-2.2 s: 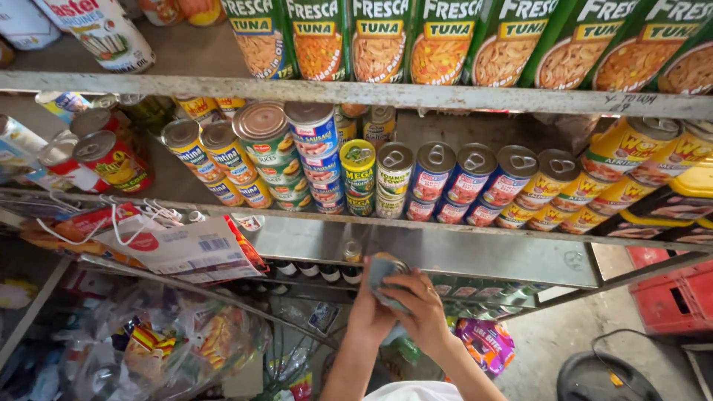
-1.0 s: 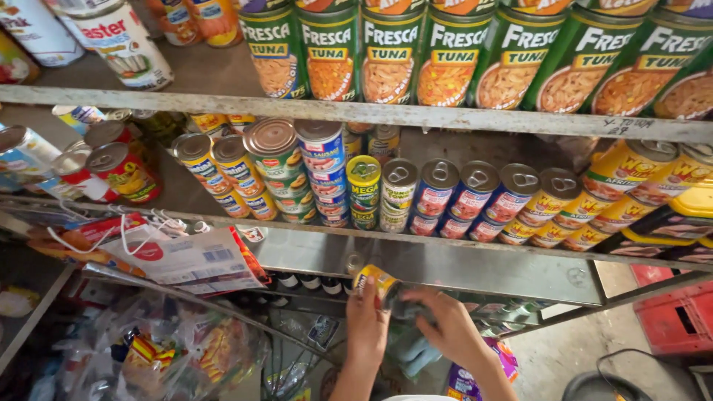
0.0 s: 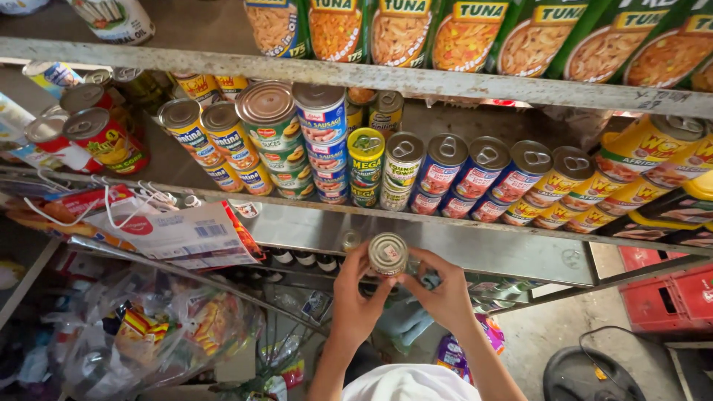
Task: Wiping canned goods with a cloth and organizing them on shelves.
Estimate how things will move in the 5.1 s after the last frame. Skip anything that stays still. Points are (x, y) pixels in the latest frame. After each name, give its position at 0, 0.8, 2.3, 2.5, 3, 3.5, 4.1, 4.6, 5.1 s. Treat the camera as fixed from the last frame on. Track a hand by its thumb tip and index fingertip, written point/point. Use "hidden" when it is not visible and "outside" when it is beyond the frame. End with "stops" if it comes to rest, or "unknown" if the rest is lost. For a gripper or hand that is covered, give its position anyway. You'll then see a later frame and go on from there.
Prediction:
blue-grey cloth: (408, 316) (355, 314) (270, 243) (272, 245) (264, 244) (268, 246) (358, 285) (382, 286) (373, 277)
small yellow Argentina can: (387, 256) (320, 234) (209, 114) (208, 114) (208, 115) (215, 107) stops
left hand: (395, 278)/(375, 243) (330, 255)/(305, 225) (225, 134)/(181, 104) (224, 134)/(180, 105) (224, 136)/(177, 106) (214, 167)/(193, 154) (366, 273)/(362, 243) (365, 271)/(356, 260) (363, 245)/(344, 229)
right hand: (399, 278)/(406, 251) (352, 274)/(347, 234) (229, 188)/(223, 120) (231, 189)/(225, 120) (231, 190)/(225, 121) (246, 197)/(248, 160) (364, 239)/(367, 230) (384, 261)/(390, 258) (380, 248)/(390, 251)

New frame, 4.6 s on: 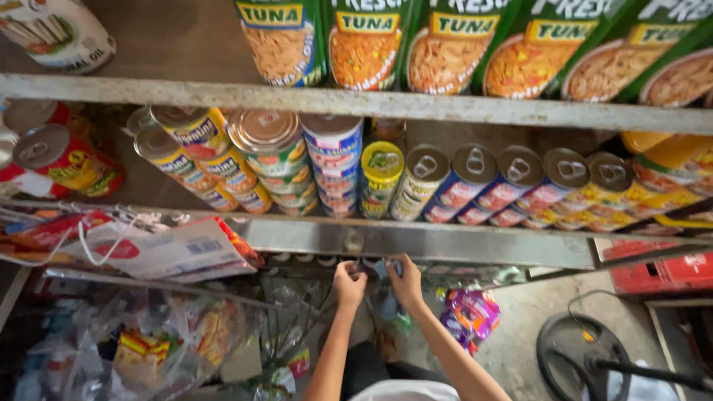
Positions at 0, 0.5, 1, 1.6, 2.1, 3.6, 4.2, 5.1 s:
blue-grey cloth: (387, 290) (376, 279) (416, 266) (454, 304) (468, 334) (432, 286) (395, 286) (414, 313)
small yellow Argentina can: (353, 241) (350, 242) (398, 268) (436, 319) (442, 327) (420, 315) (420, 318) (421, 322)
left hand: (366, 272)/(355, 261) (362, 246)/(341, 229) (411, 277)/(393, 254) (440, 322)/(423, 291) (437, 321)/(425, 299) (404, 291)/(409, 283) (377, 287)/(393, 268) (394, 289)/(404, 274)
right hand: (387, 263)/(392, 259) (382, 249)/(391, 251) (408, 251)/(411, 246) (439, 295)/(450, 289) (445, 335)/(456, 325) (447, 266)/(442, 255) (402, 324)/(390, 302) (441, 326)/(421, 298)

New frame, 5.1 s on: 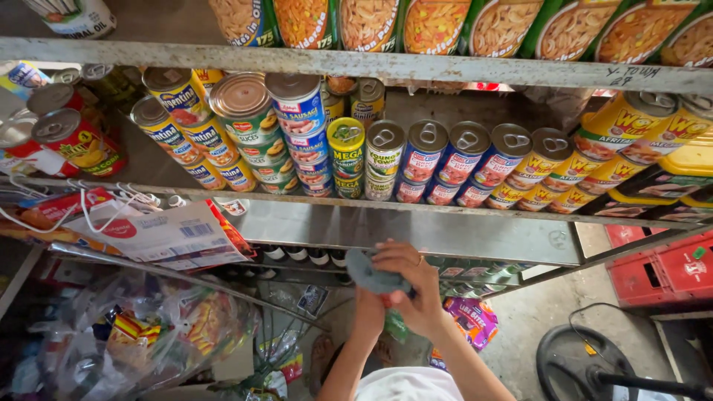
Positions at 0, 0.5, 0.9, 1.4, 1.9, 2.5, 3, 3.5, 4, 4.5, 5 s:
blue-grey cloth: (373, 273) (384, 274) (395, 257) (411, 282) (355, 265) (381, 288) (365, 247) (360, 288) (366, 289) (405, 288) (374, 277)
small yellow Argentina can: (390, 296) (382, 289) (396, 289) (397, 275) (346, 232) (348, 256) (356, 275) (370, 293) (387, 316) (374, 276) (372, 280)
left hand: (371, 271)/(382, 258) (398, 280)/(391, 262) (375, 267)/(382, 266) (403, 267)/(404, 263) (328, 240)/(359, 231) (338, 246)/(350, 244) (374, 287)/(369, 265) (368, 287)/(367, 261) (390, 304)/(374, 271) (351, 263)/(376, 258) (357, 269)/(374, 262)
right hand: (395, 282)/(383, 262) (403, 263)/(408, 263) (422, 270)/(405, 251) (422, 241)/(418, 242) (386, 287)/(363, 260) (396, 263)/(388, 251) (386, 253)/(383, 230) (390, 273)/(377, 278) (397, 283)/(376, 276) (445, 244)/(424, 242) (379, 257)/(370, 230)

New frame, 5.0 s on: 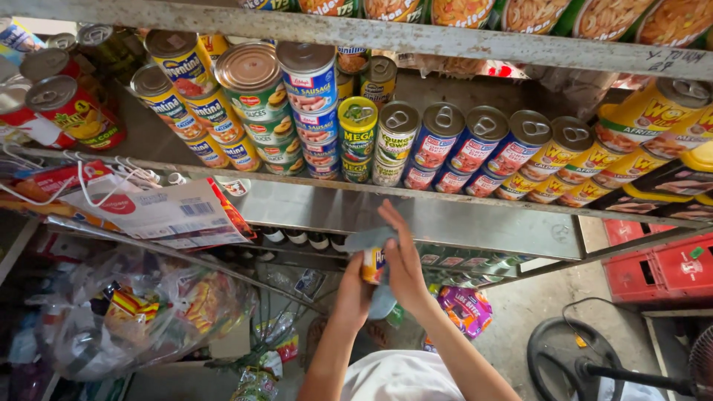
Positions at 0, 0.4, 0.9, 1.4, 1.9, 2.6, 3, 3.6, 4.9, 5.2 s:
blue-grey cloth: (379, 262) (386, 299) (394, 273) (380, 294) (379, 296) (372, 279) (336, 279) (238, 240) (206, 216) (203, 216)
small yellow Argentina can: (373, 265) (386, 272) (393, 269) (332, 240) (356, 244) (338, 226) (294, 218) (149, 133) (119, 65) (119, 67)
left hand: (359, 253)/(376, 247) (364, 253)/(378, 248) (386, 263)/(395, 251) (344, 253)/(325, 222) (367, 258)/(353, 218) (342, 254)/(324, 222) (301, 246)/(278, 216) (177, 168)/(144, 139) (148, 96)/(110, 62) (148, 94)/(117, 63)
right hand: (385, 242)/(376, 214) (408, 233)/(389, 219) (431, 234)/(412, 227) (368, 256)/(364, 249) (367, 266)/(375, 239) (352, 252)/(363, 224) (321, 243)/(322, 212) (205, 194)/(197, 136) (155, 156)/(158, 78) (153, 156)/(157, 77)

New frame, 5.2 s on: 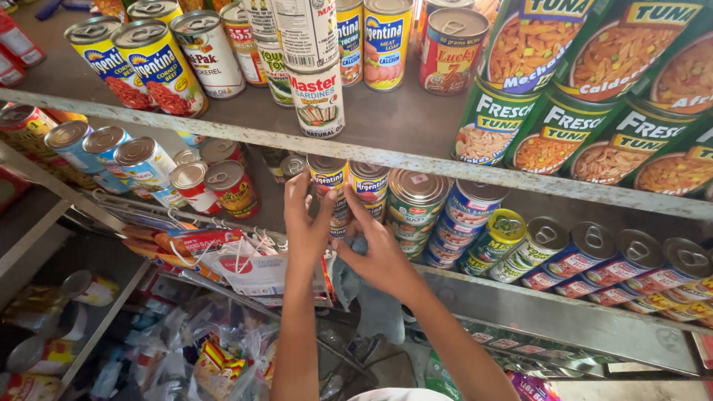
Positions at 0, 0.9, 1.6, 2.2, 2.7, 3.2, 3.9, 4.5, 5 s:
blue-grey cloth: (374, 306) (373, 306) (370, 310) (371, 311) (372, 311) (372, 313) (352, 219) (374, 240) (398, 276)
white Master sardines can: (319, 100) (319, 100) (319, 100) (319, 100) (319, 100) (319, 100) (316, 87) (323, 93) (340, 115)
white Young's Town sardines can: (308, 31) (308, 31) (308, 31) (308, 31) (308, 31) (308, 31) outside (318, 4) (319, 23)
left hand: (333, 192)/(313, 167) (336, 196)/(313, 171) (339, 198)/(320, 170) (339, 199)/(325, 177) (339, 199)/(325, 176) (316, 201)/(291, 181) (320, 71)/(286, 40) (326, 80)/(286, 44) (356, 107)/(299, 57)
right hand: (335, 247)/(349, 183) (342, 257)/(353, 197) (339, 263)/(353, 206) (340, 264)/(347, 211) (340, 263)/(347, 211) (347, 263)/(342, 231) (336, 114)/(348, 44) (347, 130)/(356, 46) (372, 174)/(382, 70)

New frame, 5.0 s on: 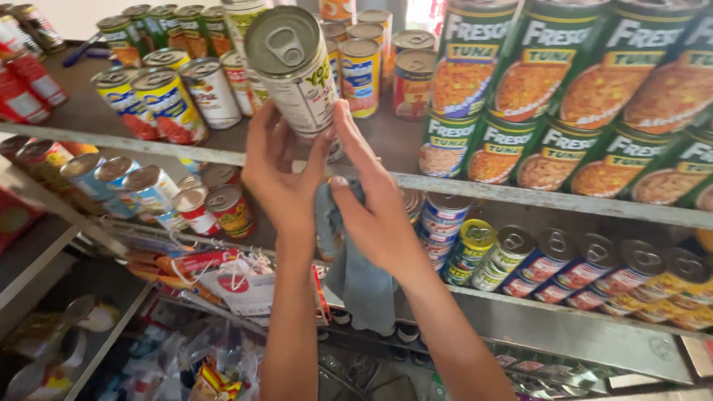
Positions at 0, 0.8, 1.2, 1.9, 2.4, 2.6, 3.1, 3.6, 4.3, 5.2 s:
blue-grey cloth: (362, 273) outside outside (492, 368) (489, 360) (486, 366) (475, 364) (371, 290) (309, 207) (452, 374)
white Master sardines can: (316, 143) (463, 334) (473, 342) (465, 314) (471, 311) (466, 313) (460, 304) stops
white Young's Town sardines can: (294, 74) (521, 331) (525, 344) (496, 324) (492, 315) (488, 318) (479, 309) stops
stacked pair of Young's Town cans: (243, 39) (243, 39) (243, 39) (243, 39) (243, 39) (243, 39) (243, 39) (243, 39) (248, 44) (419, 301)
left hand: (328, 136)/(281, 99) (479, 354)/(465, 310) (492, 353)/(477, 325) (476, 316)/(462, 304) (482, 321)/(468, 295) (477, 324)/(457, 295) (445, 321)/(440, 323) (259, 177)/(253, 172) (272, 63)/(241, 46) (404, 350)/(379, 311)
right hand: (340, 188)/(342, 106) (494, 359)/(508, 320) (511, 360)/(518, 329) (483, 327)/(497, 314) (480, 322)/(490, 317) (480, 331)/(493, 325) (470, 328)/(467, 322) (360, 228)/(356, 209) (274, 103)/(290, 66) (426, 334)/(445, 276)

